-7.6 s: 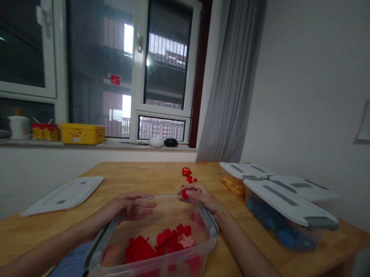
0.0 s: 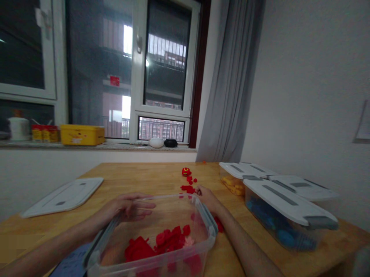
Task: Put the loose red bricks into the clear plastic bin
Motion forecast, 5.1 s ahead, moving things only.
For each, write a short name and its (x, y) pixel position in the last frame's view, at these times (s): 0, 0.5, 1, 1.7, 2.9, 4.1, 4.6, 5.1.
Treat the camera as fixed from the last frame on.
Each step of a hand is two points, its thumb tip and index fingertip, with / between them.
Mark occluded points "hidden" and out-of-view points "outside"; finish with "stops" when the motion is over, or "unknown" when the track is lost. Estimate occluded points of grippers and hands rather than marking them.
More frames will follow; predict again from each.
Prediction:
flat red brick: (187, 188) (187, 187) (188, 185) (181, 196) hidden hidden hidden hidden
right hand: (192, 198)/(196, 196) (190, 190)/(190, 189) (189, 181)/(187, 179) (183, 197)/(180, 193) (186, 188)/(182, 191) (200, 217)/(202, 213) (202, 211)/(200, 209) unknown

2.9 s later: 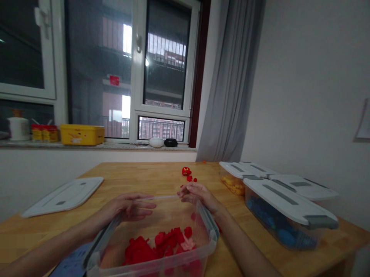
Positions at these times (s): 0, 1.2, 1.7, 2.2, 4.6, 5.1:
right hand: (187, 188)/(182, 191) (200, 216)/(202, 213) (203, 210)/(200, 209) unknown

